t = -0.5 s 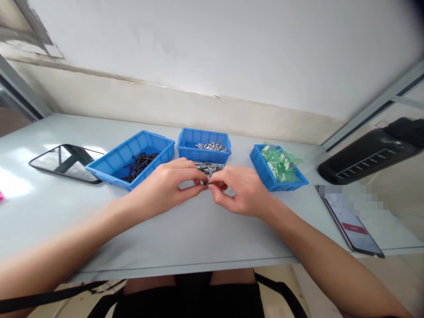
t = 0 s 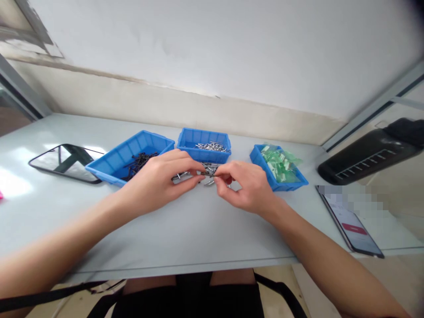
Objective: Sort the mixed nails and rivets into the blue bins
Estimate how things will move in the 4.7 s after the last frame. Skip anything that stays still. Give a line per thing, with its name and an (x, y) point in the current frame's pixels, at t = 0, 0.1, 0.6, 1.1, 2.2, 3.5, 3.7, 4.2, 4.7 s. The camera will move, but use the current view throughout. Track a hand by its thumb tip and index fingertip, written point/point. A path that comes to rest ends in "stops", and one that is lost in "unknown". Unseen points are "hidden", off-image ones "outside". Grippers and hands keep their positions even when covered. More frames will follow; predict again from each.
small dark nail: (209, 174) (198, 163) hidden hidden hidden hidden hidden hidden hidden
small dark nail: hidden hidden hidden hidden (207, 172) (210, 189) (209, 186) (210, 182) (205, 185)
left hand: (200, 176)/(204, 176) (194, 165)/(196, 164) (162, 144)/(157, 139) (197, 185)/(193, 188) (203, 178)/(206, 176) (206, 192)/(210, 191) (206, 191)/(209, 189) (204, 183)/(205, 183) (204, 186)/(207, 187)
right hand: (219, 179)/(217, 182) (221, 173)/(217, 173) (213, 182)/(210, 179) (211, 183)/(208, 180) (214, 177)/(209, 176) (210, 191)/(210, 194) (211, 191)/(210, 193) (217, 184)/(213, 187) (213, 192)/(210, 196)

